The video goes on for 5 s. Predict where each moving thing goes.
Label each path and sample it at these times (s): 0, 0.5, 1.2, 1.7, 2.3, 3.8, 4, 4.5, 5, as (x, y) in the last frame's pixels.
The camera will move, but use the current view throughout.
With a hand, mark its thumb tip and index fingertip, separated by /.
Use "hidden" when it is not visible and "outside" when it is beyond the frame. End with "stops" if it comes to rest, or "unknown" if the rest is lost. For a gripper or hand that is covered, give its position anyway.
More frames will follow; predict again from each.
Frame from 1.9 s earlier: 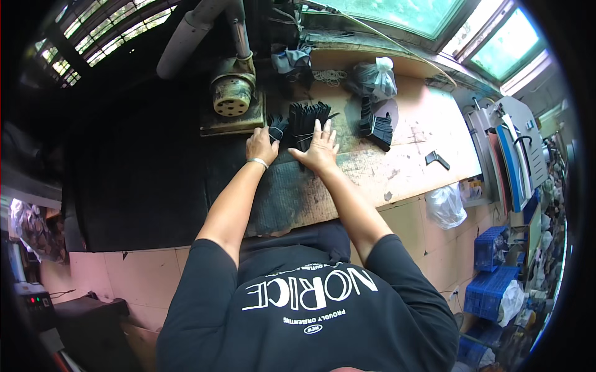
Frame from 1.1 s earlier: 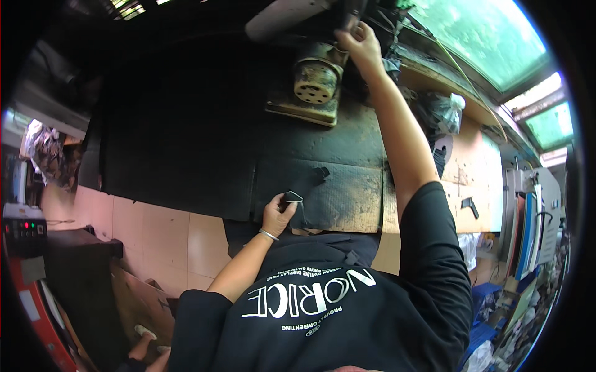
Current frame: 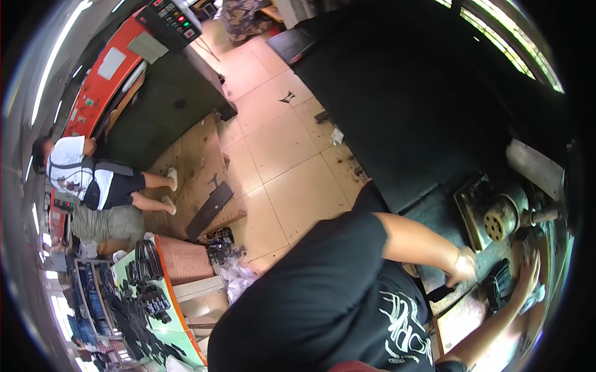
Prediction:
small stack of black curved fabric pieces: (448, 248) (466, 263) (448, 276) (441, 254) (448, 255) (433, 257) (431, 258) (435, 256) (437, 253)
pale rubber band: (444, 246) (464, 258) (451, 273) (444, 255) (455, 271) (477, 271) stops
left hand: (446, 282)/(454, 279) (457, 264)/(462, 247) (437, 267)/(464, 267) (431, 261)/(444, 246) (437, 258)/(449, 245) (418, 253)/(440, 252) (418, 254)/(440, 251) (419, 249)/(442, 249) (421, 250)/(449, 240)
right hand: (534, 263)/(537, 252) (460, 303)/(466, 293) (441, 289)/(456, 267) (445, 264)/(446, 263) (460, 272)/(457, 272) (449, 261)/(447, 263) (460, 264)/(459, 265) (462, 238)/(462, 236) (443, 218)/(440, 225)

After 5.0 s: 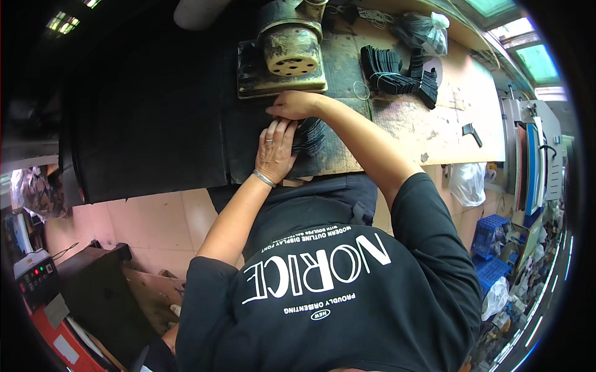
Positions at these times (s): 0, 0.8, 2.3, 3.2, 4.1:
small stack of black curved fabric pieces: (306, 136) (294, 115) (313, 130) (312, 133) (324, 139)
left hand: (293, 153)/(295, 120) (296, 133)/(282, 98) (302, 146)/(293, 105) (297, 138)/(296, 106) (319, 142)/(318, 139)
right hand: (269, 114)/(278, 117) (304, 110)/(300, 96) (334, 109)/(305, 105) (310, 125)/(303, 113) (339, 135)/(326, 126)

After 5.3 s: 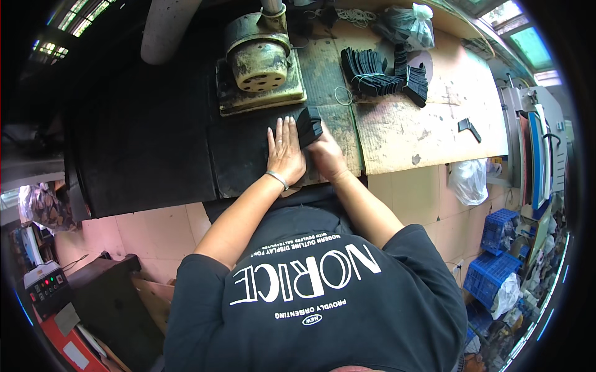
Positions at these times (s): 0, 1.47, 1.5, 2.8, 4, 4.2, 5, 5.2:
small stack of black curved fabric pieces: (308, 130) (308, 129) (308, 130) (266, 143) (291, 135) (290, 139) (295, 133) (295, 131)
left hand: (299, 151)/(289, 121) (294, 145)/(286, 119) (292, 146)/(284, 119) (272, 155)/(262, 126) (278, 151)/(278, 124) (276, 152)/(283, 124) (286, 146)/(279, 117) (287, 147)/(280, 118)
right hand: (310, 146)/(306, 114) (303, 144)/(300, 128) (303, 141)/(299, 128) (288, 148)/(282, 124) (310, 148)/(308, 125) (303, 153)/(296, 115) (302, 150)/(307, 117) (300, 147)/(305, 116)

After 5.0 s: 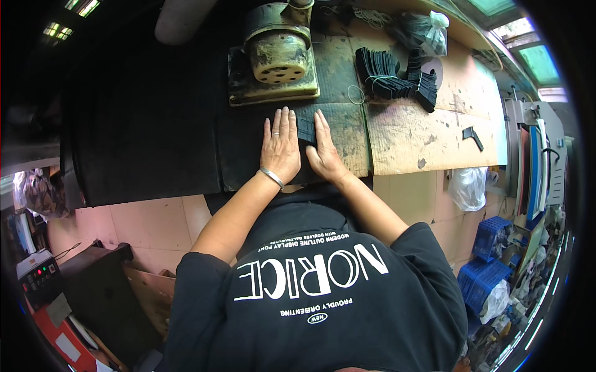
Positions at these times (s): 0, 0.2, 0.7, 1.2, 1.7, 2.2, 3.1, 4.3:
small stack of black curved fabric pieces: (305, 129) (305, 128) (301, 128) (267, 135) (254, 137) (253, 133) (161, 41) (164, 51)
left hand: (295, 143)/(290, 112) (296, 143)/(292, 114) (290, 139)/(293, 115) (287, 162)/(289, 146) (279, 168)/(279, 153) (269, 159)/(272, 142) (194, 54)/(189, 40) (202, 73)/(192, 54)
right hand: (311, 147)/(319, 114) (309, 144)/(316, 113) (301, 140)/(299, 104) (283, 145)/(284, 132) (274, 150)/(271, 128) (281, 123)/(276, 113) (293, 152)/(289, 147) (294, 149)/(291, 146)

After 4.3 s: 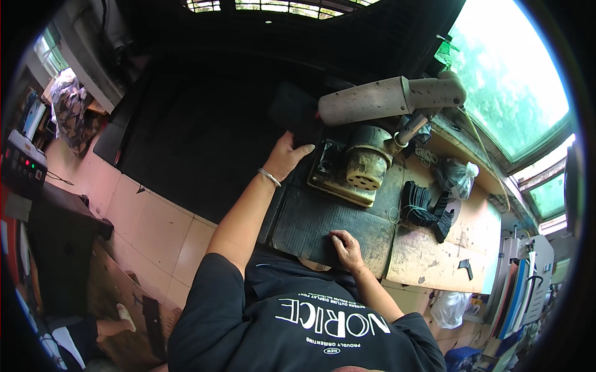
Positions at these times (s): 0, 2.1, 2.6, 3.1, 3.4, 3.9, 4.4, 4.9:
small stack of black curved fabric pieces: (295, 110) (323, 120) (330, 134) (330, 134) (323, 125) (310, 110) (301, 102) (312, 113)
left hand: (314, 148)/(311, 127) (329, 151)/(332, 136) (331, 162)/(336, 145) (329, 164)/(333, 148) (327, 157)/(329, 141) (323, 146)/(326, 128) (318, 137)/(318, 116) (323, 152)/(325, 133)

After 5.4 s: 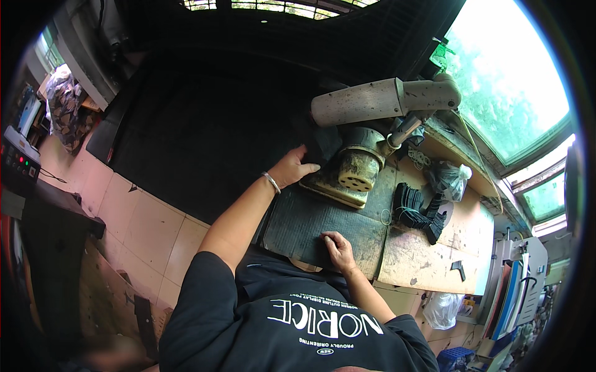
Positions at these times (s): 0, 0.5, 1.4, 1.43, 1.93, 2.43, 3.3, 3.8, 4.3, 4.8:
small stack of black curved fabric pieces: (318, 137) (319, 137) (290, 107) (290, 107) (301, 122) (315, 143) (298, 123) (287, 110) (296, 127) (312, 147)
left hand: (318, 169)/(322, 149) (317, 168)/(320, 149) (307, 143)/(308, 121) (307, 144)/(307, 121) (312, 160)/(314, 138) (316, 173)/(320, 152) (309, 160)/(311, 140) (302, 149)/(303, 128) (306, 165)/(310, 144) (312, 181)/(317, 161)

